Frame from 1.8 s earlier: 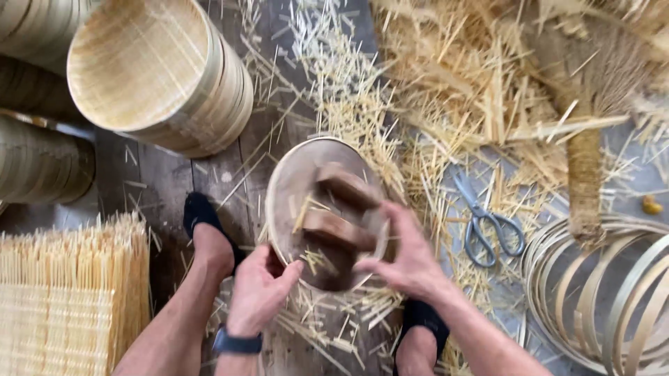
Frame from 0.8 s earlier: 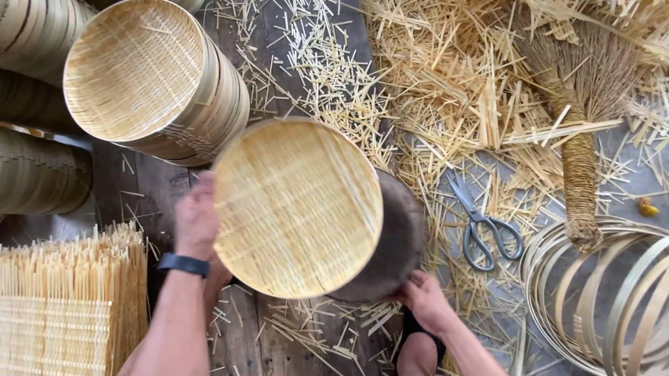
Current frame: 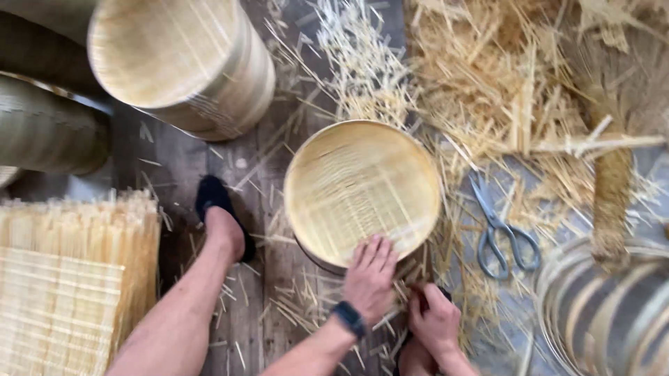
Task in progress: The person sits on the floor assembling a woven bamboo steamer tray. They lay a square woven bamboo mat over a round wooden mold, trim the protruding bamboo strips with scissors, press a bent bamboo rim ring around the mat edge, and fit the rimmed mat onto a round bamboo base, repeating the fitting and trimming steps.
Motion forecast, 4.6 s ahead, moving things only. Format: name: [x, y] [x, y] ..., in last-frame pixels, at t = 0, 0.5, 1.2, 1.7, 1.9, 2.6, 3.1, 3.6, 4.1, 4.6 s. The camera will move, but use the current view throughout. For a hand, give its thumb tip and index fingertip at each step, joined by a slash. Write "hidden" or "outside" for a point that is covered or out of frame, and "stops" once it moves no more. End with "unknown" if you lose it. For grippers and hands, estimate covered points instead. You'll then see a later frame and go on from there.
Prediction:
round dark wooden mold: [370, 224] [352, 212] [352, 212] [352, 212] [352, 212] [352, 212] [352, 212] [352, 212] [352, 212] hidden
round woven bamboo tray: [362, 193] [153, 32] [141, 30] [147, 55] stops
square woven bamboo mat: [61, 292] [61, 292] [61, 292] [61, 292] [0, 327] outside outside outside outside [349, 243]
left hand: [388, 273]/[392, 246] [181, 100]/[199, 93] [178, 96]/[193, 90] [160, 225]/[101, 183] [132, 311]/[71, 297] [137, 327]/[98, 315] [106, 334]/[84, 314] [100, 328]/[91, 318] [169, 293]/[171, 265] [346, 309]/[359, 291]
right hand: [413, 297]/[414, 289] [420, 292]/[420, 288] [422, 292]/[422, 286] [424, 289]/[423, 284] [417, 291]/[417, 285] [418, 291]/[419, 285] [419, 291]/[418, 284] [418, 289]/[417, 283] [415, 279]/[415, 273] [436, 247]/[441, 236]

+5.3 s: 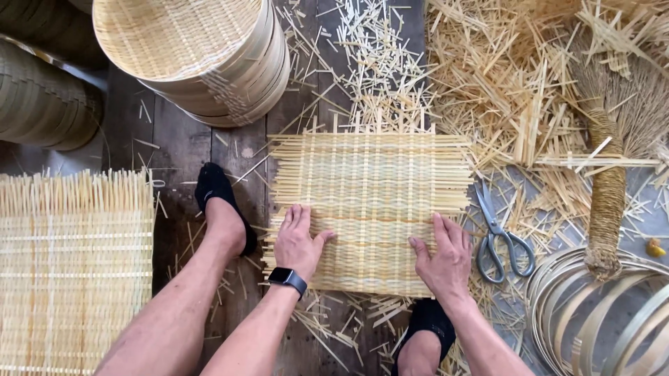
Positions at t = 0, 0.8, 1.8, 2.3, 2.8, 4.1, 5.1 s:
square woven bamboo mat: [371, 211] [381, 190] [385, 195] stops
bamboo rim ring: hidden outside outside outside outside [453, 130] [408, 230]
left hand: [333, 231]/[303, 203] [369, 274]/[387, 216] [400, 248]/[395, 193] [477, 237]/[468, 207] [488, 213]/[481, 192] [452, 227]/[451, 211] [302, 173]/[306, 194]
right hand: [415, 239]/[438, 215] outside outside outside outside [595, 128]/[539, 143] [488, 193]/[471, 170]

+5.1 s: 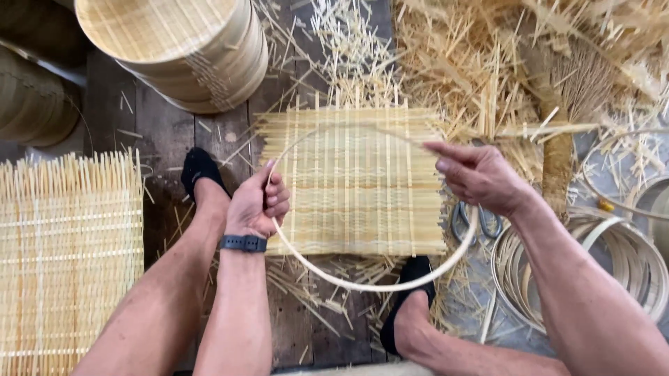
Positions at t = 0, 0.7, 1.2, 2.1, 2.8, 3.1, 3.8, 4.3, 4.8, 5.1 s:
square woven bamboo mat: [353, 183] [353, 183] [353, 183] [353, 183] [352, 168] [351, 176] [340, 182] [347, 194] [339, 186] [349, 176]
bamboo rim ring: [371, 207] [348, 181] [347, 184] [345, 188] [351, 183] [351, 189] [340, 185] [349, 197] [339, 186] [349, 176]
left hand: [269, 161]/[274, 180] [283, 185]/[276, 173] [283, 186]/[275, 183] [280, 186]/[275, 186] [342, 119]/[344, 121] [340, 120]/[342, 121] [338, 113]/[328, 122] [293, 134]/[288, 138] [278, 142]/[276, 154] [270, 160]/[267, 168]
right hand: [438, 165]/[423, 147] [413, 179]/[419, 168] [410, 182]/[415, 177] [409, 186]/[414, 180] [324, 241]/[328, 199] [361, 131]/[357, 120] [383, 126]/[383, 140] [307, 122]/[325, 133] [406, 119]/[401, 112] [462, 191]/[469, 202]

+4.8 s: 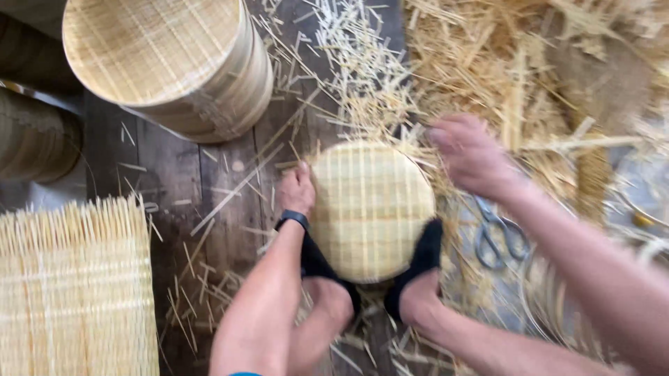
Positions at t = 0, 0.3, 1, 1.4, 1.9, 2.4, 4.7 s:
round dark wooden mold: hidden hidden [384, 190] [383, 235] [383, 235] [377, 232] [374, 238]
square woven bamboo mat: [369, 212] [379, 202] [391, 219] [441, 192] [470, 225] [454, 254] [411, 307]
bamboo rim ring: [369, 212] [379, 202] [391, 222] [385, 233] [385, 232] [379, 230] [374, 238]
gray metal scissors: [493, 223] [493, 223] [493, 223] [493, 223] [493, 223] [493, 223] [444, 209]
left hand: [306, 167]/[304, 176] [298, 188]/[295, 194] [291, 204]/[307, 200] [310, 207]/[308, 204] [378, 237]/[337, 209] [366, 225]/[347, 187] unknown
right hand: [445, 150]/[438, 142] [509, 234]/[516, 242] [510, 195]/[486, 189] [478, 222]/[475, 232] [397, 230]/[391, 190] [482, 210]/[488, 200] [449, 223]/[469, 213]

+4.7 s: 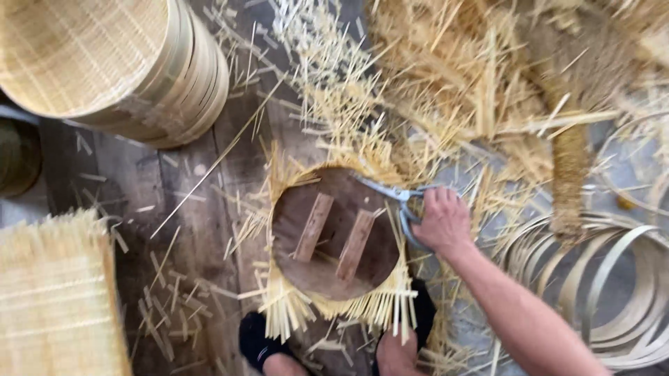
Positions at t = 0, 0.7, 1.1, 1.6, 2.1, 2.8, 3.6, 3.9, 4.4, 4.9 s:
round dark wooden mold: [336, 233] [325, 222] [324, 224] [324, 225] [325, 218] [334, 228] [328, 231] [336, 227] [329, 227] [327, 224]
square woven bamboo mat: [376, 303] [336, 311] [237, 237] [246, 185] [247, 182] [253, 242] [258, 183] [292, 156] [362, 156] hidden
bamboo rim ring: [336, 233] [325, 222] [324, 224] [324, 225] [325, 218] [334, 228] [328, 231] [336, 227] [329, 227] [327, 224]
gray metal scissors: [406, 197] [423, 189] [414, 193] [416, 196] [408, 212] [397, 190] [402, 191] [404, 190] [413, 193] [413, 190]
right hand: [412, 211]/[433, 199] [425, 197]/[438, 189] [420, 196]/[434, 187] [428, 208]/[439, 197] [426, 229]/[436, 227] [411, 203]/[431, 184] [422, 197]/[429, 188] [410, 201]/[433, 187] [425, 200]/[438, 194] [430, 200]/[436, 193]

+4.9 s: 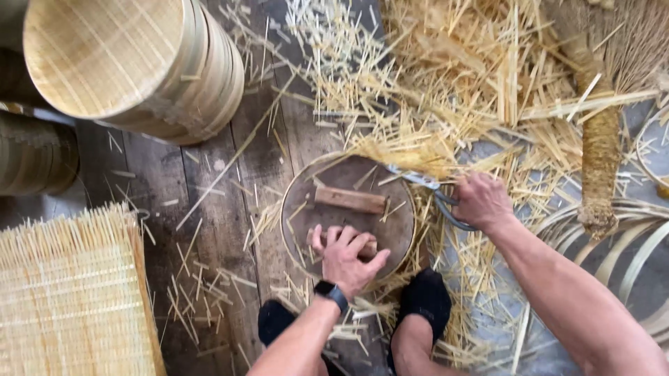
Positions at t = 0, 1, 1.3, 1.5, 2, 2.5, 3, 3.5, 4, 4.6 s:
round dark wooden mold: [348, 220] [354, 228] [348, 230] [350, 228] [351, 230] [341, 232] [349, 233] [359, 226] [353, 226] [402, 226]
bamboo rim ring: [348, 220] [354, 228] [348, 230] [350, 228] [349, 232] [341, 232] [349, 233] [359, 226] [353, 226] [402, 209]
gray metal scissors: [434, 187] [413, 175] [444, 173] [500, 164] [497, 173] stops
left hand: [387, 254]/[374, 246] [353, 272]/[343, 267] [347, 262]/[338, 260] [347, 182]/[347, 174] [379, 171]/[368, 168] [293, 194]/[288, 191] [287, 222]/[281, 226] [303, 245]/[304, 253] [336, 272]/[331, 268] [353, 250]/[351, 215]
right hand: [452, 197]/[460, 190] [438, 187]/[445, 174] [456, 185]/[464, 188] [487, 193]/[518, 181] [406, 228]/[411, 232] [405, 241]/[416, 248] [409, 245]/[418, 248] [423, 229]/[427, 226] [407, 247]/[411, 253] [395, 231]/[396, 214]

